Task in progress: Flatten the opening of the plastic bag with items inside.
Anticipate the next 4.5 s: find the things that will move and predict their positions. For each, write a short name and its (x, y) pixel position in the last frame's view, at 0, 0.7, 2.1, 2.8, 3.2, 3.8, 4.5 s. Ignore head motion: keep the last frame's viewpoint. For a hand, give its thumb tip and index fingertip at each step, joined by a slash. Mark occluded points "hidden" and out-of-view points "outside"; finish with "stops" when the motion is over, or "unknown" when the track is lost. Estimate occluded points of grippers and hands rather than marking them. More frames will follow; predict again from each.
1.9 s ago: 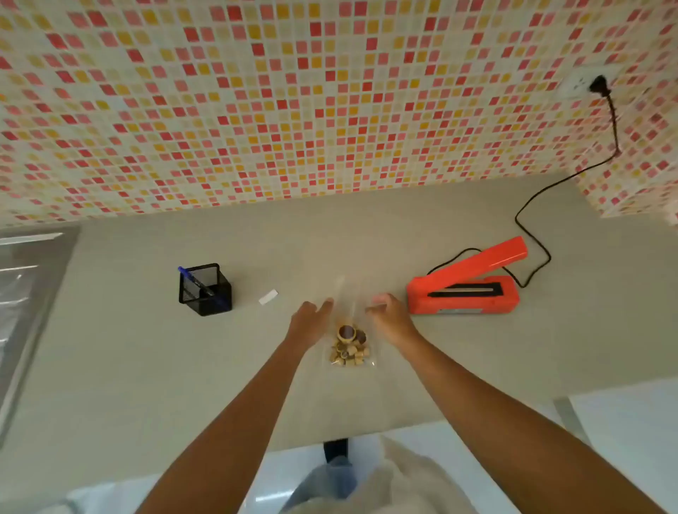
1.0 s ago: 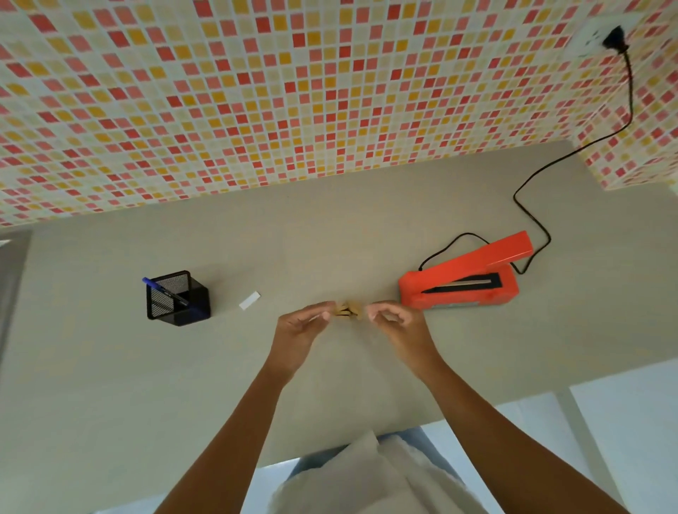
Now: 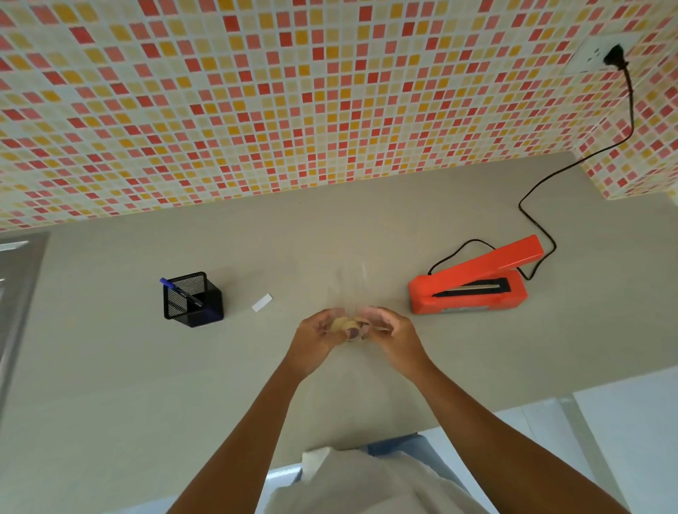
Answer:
clear plastic bag of cookies: (350, 324) (350, 344) (355, 344) stops
left hand: (348, 333)/(347, 317) (345, 337)/(344, 337) (343, 331)/(325, 329) (347, 332)/(329, 330) (341, 332)/(333, 331) (342, 332)/(332, 336) (344, 331)/(334, 338)
right hand: (360, 330)/(360, 314) (352, 340)/(356, 327) (357, 340)/(382, 324) (363, 322)/(360, 307) (370, 316)/(363, 304) (354, 293)/(348, 286) (365, 312)/(358, 306)

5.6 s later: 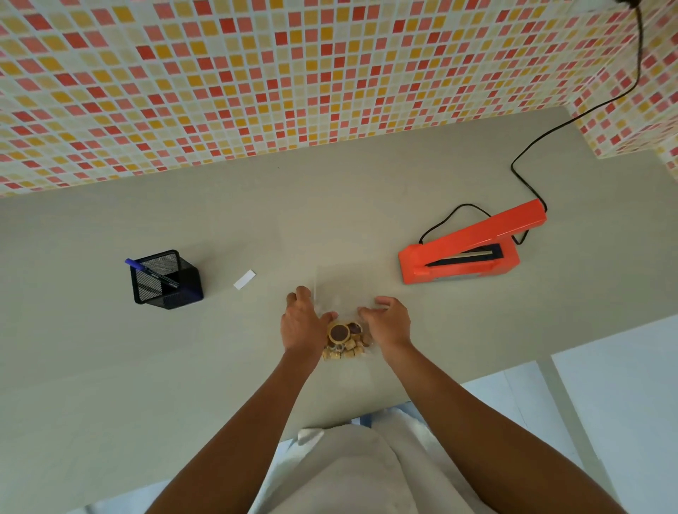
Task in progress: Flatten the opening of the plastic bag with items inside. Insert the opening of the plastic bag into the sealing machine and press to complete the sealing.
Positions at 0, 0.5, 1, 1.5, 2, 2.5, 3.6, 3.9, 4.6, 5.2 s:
clear plastic bag of cookies: (344, 323) (368, 329) (433, 336) (490, 321) (481, 303) (478, 306) (476, 305) stops
left hand: (334, 314)/(310, 298) (349, 317)/(341, 303) (420, 321)/(423, 320) (479, 296)/(478, 303) (474, 282)/(473, 287) (462, 286)/(469, 290) (456, 271)/(458, 282) stops
right hand: (359, 306)/(372, 299) (384, 316)/(380, 318) (437, 338)/(441, 322) (496, 306)/(493, 317) (487, 280)/(479, 296) (489, 282)/(485, 298) (489, 278)/(487, 295) (488, 276)/(487, 293) (568, 186)/(559, 215) (538, 206)/(539, 216)

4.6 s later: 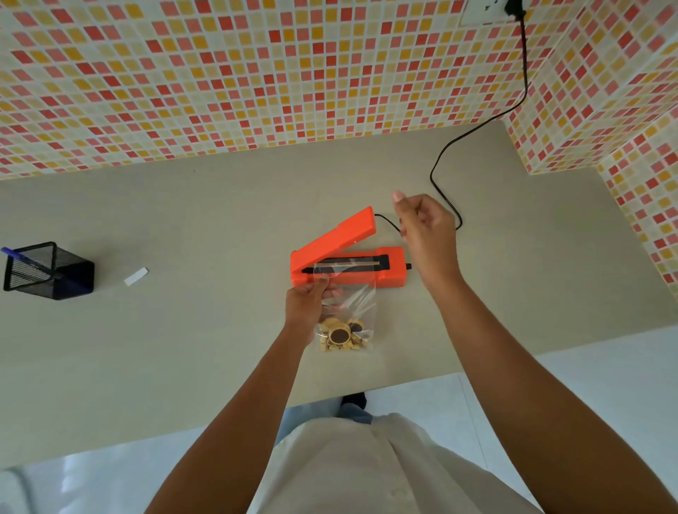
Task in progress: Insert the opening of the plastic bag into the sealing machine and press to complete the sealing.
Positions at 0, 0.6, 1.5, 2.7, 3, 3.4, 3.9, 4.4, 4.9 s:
right hand: (396, 194)/(399, 224) (362, 212)/(373, 224) (382, 219)/(391, 232) (379, 219)/(388, 234) (379, 218)/(389, 233) (381, 220)/(389, 235) (381, 220)/(388, 236) (384, 223)/(392, 237) (394, 238)/(401, 253)

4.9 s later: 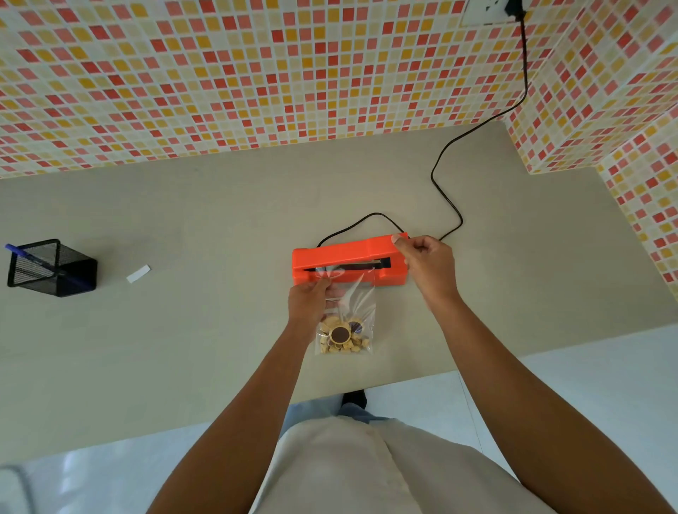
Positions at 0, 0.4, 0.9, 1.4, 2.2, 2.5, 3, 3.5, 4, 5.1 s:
right hand: (396, 235)/(402, 251) (397, 243)/(402, 260) (396, 245)/(402, 261) (384, 215)/(394, 236) (397, 239)/(404, 258) (397, 245)/(403, 263) (396, 248)/(402, 266) (396, 250)/(402, 268) (396, 250)/(401, 266) (376, 221)/(390, 241)

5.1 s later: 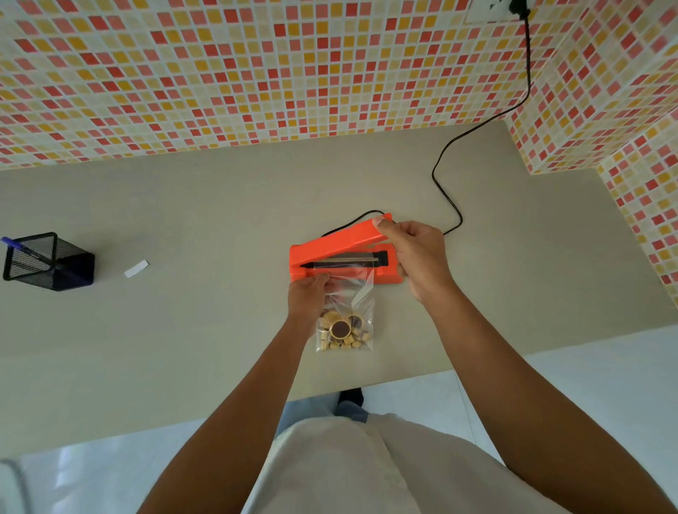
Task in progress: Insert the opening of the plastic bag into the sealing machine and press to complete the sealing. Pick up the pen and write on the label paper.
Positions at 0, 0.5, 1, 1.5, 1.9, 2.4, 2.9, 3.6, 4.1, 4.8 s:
clear plastic bag of cookies: (345, 312) (343, 311) (344, 304) (344, 290) (344, 283) (326, 315) (176, 338) (144, 310) (152, 293) (84, 281)
orange heat sealer with hinged arm: (344, 249) (331, 245) stops
left hand: (326, 278)/(336, 283) (325, 279)/(334, 283) (324, 270)/(336, 277) (323, 268)/(336, 273) (321, 267)/(336, 272) (311, 291)/(321, 296) (192, 314)/(205, 315) (162, 287)/(164, 287) (171, 271)/(173, 278) outside
right hand: (376, 218)/(391, 239) (384, 226)/(372, 243) (368, 278)/(366, 281) (367, 270)/(364, 268) (369, 276)/(365, 273) (354, 308)/(352, 304) (235, 330)/(234, 323) (207, 297)/(208, 301) (211, 284)/(213, 289) (89, 262)/(90, 260)

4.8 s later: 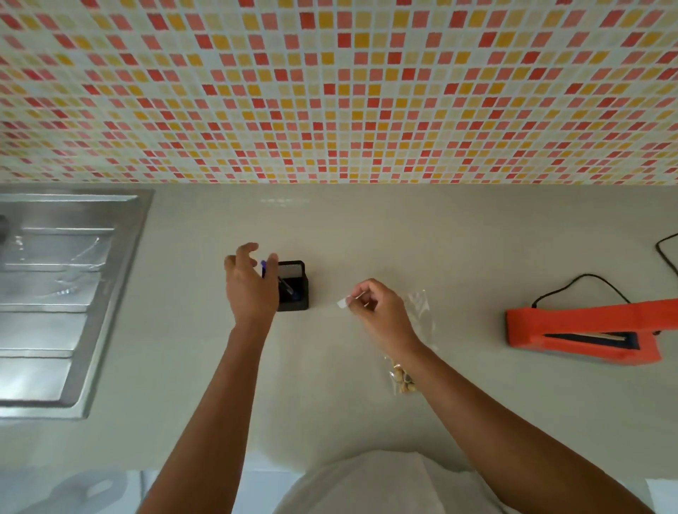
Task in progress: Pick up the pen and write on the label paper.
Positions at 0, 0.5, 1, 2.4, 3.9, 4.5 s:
blue and black marker pen: (278, 279) (265, 264) (379, 248) (407, 303) (398, 305) (383, 313)
small blue pen cap: hidden (280, 277) (345, 265) (337, 292) (324, 278) (324, 278)
small white label paper: (346, 302) (348, 301) (349, 299) (349, 299) (367, 316) (361, 329)
left hand: (273, 255)/(258, 246) (251, 247)/(253, 254) (337, 271)/(338, 272) (332, 302)/(333, 297) (353, 324)/(356, 321) (357, 343)/(354, 338)
right hand: (350, 302)/(353, 301) (324, 300)/(322, 307) (355, 249)/(347, 260) (388, 297)/(381, 300) (380, 281)/(374, 306) (370, 301)/(375, 329)

